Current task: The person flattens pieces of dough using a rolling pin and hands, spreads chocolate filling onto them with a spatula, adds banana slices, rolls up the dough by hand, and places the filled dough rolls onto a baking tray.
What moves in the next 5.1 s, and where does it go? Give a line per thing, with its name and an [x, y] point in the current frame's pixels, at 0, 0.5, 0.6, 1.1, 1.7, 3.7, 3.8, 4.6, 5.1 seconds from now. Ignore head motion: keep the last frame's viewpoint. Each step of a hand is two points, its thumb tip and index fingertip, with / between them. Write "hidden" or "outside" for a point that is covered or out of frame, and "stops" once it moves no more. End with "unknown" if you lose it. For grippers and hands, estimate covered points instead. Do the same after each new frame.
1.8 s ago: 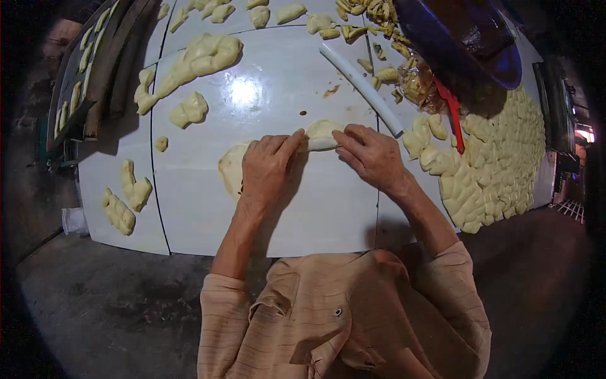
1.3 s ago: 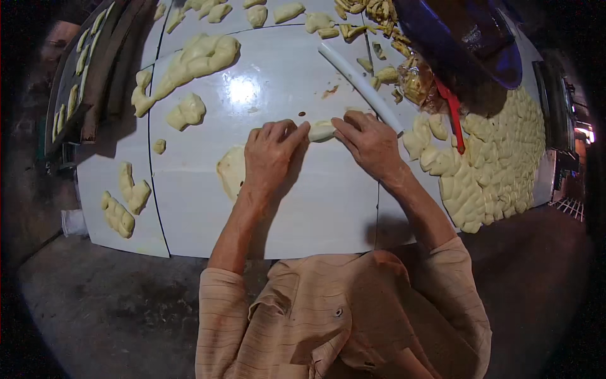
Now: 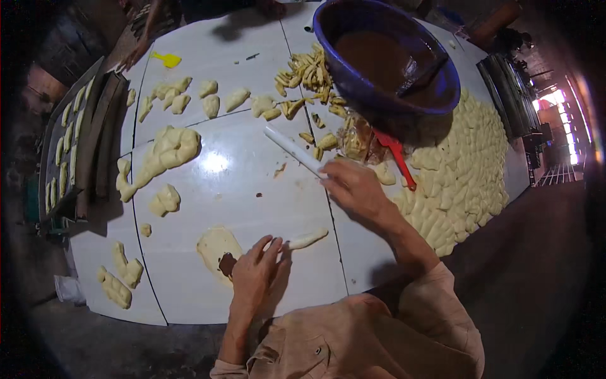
chocolate-filled dough roll: [221, 254] [221, 254] [221, 254] [221, 254] [203, 264] [198, 250] [198, 251] [195, 246] [195, 239]
banana slice: hidden hidden [330, 98] [279, 204] [237, 266] hidden hidden hidden hidden
left hand: [282, 258]/[279, 238] [244, 291]/[238, 283] [240, 293]/[234, 286] [238, 288]/[229, 281] [240, 288]/[237, 282] [209, 255]/[204, 245] [209, 255]/[204, 244] [208, 250]/[202, 238] [205, 240]/[200, 229]
right hand: [327, 181]/[325, 170] [328, 95]/[337, 96] [333, 103]/[339, 99] [286, 206]/[282, 201] [251, 275]/[247, 265] [244, 236]/[240, 230] [243, 237]/[239, 230] [242, 234]/[236, 223] [242, 227]/[230, 212]

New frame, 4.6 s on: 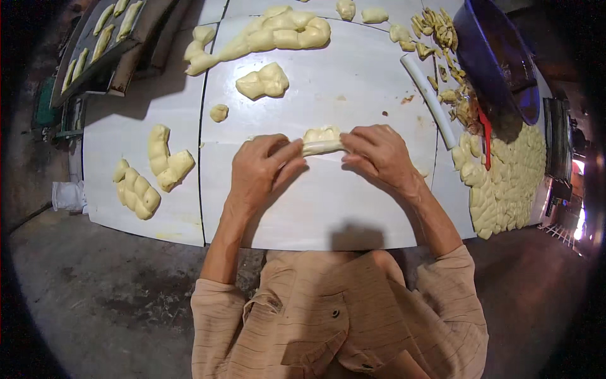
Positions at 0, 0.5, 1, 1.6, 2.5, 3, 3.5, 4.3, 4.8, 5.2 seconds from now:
filled dough roll: [422, 173] [422, 173] [422, 173] [422, 173] [412, 175] [406, 172] [214, 107] [91, 30] [105, 23] [87, 34]
chocolate-filled dough roll: [322, 142] [320, 134] [317, 131] [404, 152] [406, 165] [403, 161] [221, 95] [91, 30] [104, 22] [83, 35]
left hand: [299, 157]/[299, 140] [300, 144]/[299, 128] [300, 140]/[299, 126] [382, 154]/[380, 148] [385, 176]/[390, 156] [377, 167]/[379, 155] [191, 118]/[193, 102] [90, 42]/[86, 44] [97, 31]/[96, 34] [85, 45]/[78, 40]
right hand: [349, 149]/[347, 134] [347, 141]/[341, 121] [341, 135]/[334, 117] [419, 155]/[417, 143] [421, 174]/[422, 158] [419, 171]/[417, 153] [262, 87]/[249, 67] [106, 3]/[100, 2] [101, 18]/[112, 10] [86, 28]/[93, 14]

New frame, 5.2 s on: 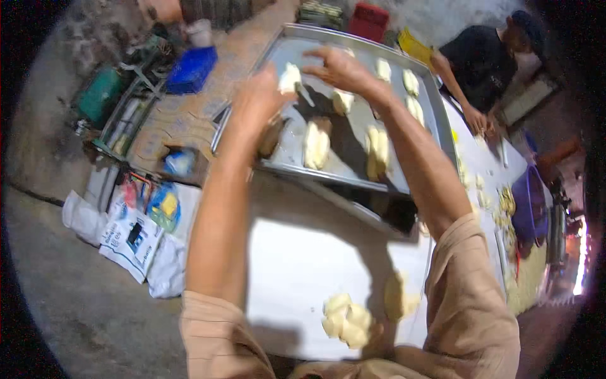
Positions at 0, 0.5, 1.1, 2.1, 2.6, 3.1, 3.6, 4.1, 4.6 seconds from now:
pale dough piece: [411, 298] [411, 298] [411, 298] [411, 298] [427, 302] [457, 297] [449, 298] [449, 295] [460, 295]
white rolling pin: [500, 254] [500, 254] [500, 254] [500, 254] [500, 254] [500, 254] [500, 254] [497, 244] [458, 302]
left hand: [290, 94]/[268, 69] [208, 278]/[190, 248] [322, 344]/[301, 327] [372, 322]/[368, 306] [397, 304]/[399, 284] [433, 319]/[439, 298] [443, 323]/[445, 298] [439, 320]/[445, 295] [440, 311]/[440, 292]
right hand: [299, 69]/[302, 54] [401, 316]/[400, 310] [379, 356]/[379, 336] [411, 307]/[416, 288] [430, 301]/[428, 296] [455, 301]/[460, 290] [447, 317]/[451, 289] [495, 257]/[501, 249] [459, 302]/[463, 288]

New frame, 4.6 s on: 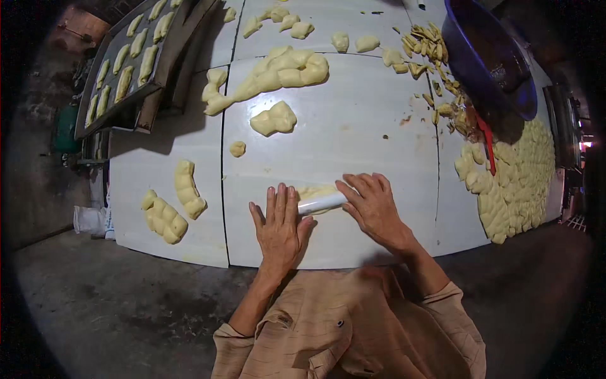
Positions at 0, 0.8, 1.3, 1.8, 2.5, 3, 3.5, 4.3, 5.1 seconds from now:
pale dough piece: [283, 117] [283, 117] [283, 117] [283, 117] [283, 117] [284, 119] [385, 167] [387, 193] [399, 180]
white rolling pin: [319, 204] [320, 185] [321, 225] [318, 189] [370, 122] [371, 123] [371, 123] [371, 123] [388, 143]
right hand: [346, 206]/[342, 181] [337, 196]/[337, 172] [343, 228]/[338, 206] [335, 162]/[340, 134] [370, 136]/[376, 119] [287, 119]/[289, 103] [383, 182]/[390, 153] [381, 218]/[387, 177] [412, 157]/[411, 139]

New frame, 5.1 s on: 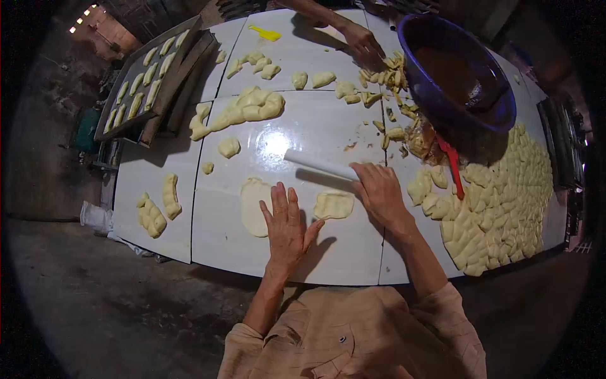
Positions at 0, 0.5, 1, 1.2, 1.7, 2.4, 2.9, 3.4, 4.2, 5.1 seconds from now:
white rolling pin: [334, 169] [335, 189] [336, 188] [338, 205] [335, 239] [333, 180] [362, 152] [379, 150] stops
left hand: [328, 222]/[296, 187] [318, 167]/[304, 145] [331, 165]/[312, 128] [330, 185]/[316, 154] [332, 245]/[316, 215] [314, 144]/[301, 122] [305, 158]/[298, 132] [338, 196]/[324, 162] [271, 214]/[248, 186] [257, 229]/[227, 215]
right hand: [358, 182]/[357, 164] [349, 164]/[357, 141] [350, 199]/[350, 175] [349, 196]/[349, 171] [353, 245]/[351, 227] [351, 150]/[358, 128] [364, 171]/[366, 152] [330, 194]/[339, 160] [260, 218]/[263, 180] [451, 180]/[457, 173]

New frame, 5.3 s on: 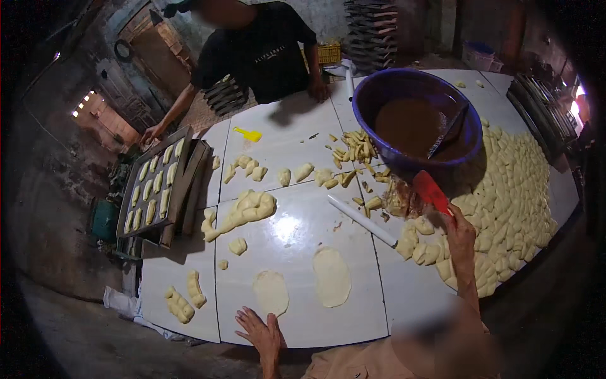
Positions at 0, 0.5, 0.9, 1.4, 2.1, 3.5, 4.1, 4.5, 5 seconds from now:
red spatula: [438, 200] [426, 136] [410, 151] [415, 146] [422, 151] [429, 148] [410, 178] [350, 277] [349, 273]
right hand: [447, 214]/[449, 207] [437, 137]/[437, 131] [417, 152]/[417, 147] [422, 151]/[424, 145] [427, 151]/[431, 154] [435, 150]/[439, 153] [418, 178]/[424, 179] [365, 274]/[369, 266] [363, 275]/[368, 268]

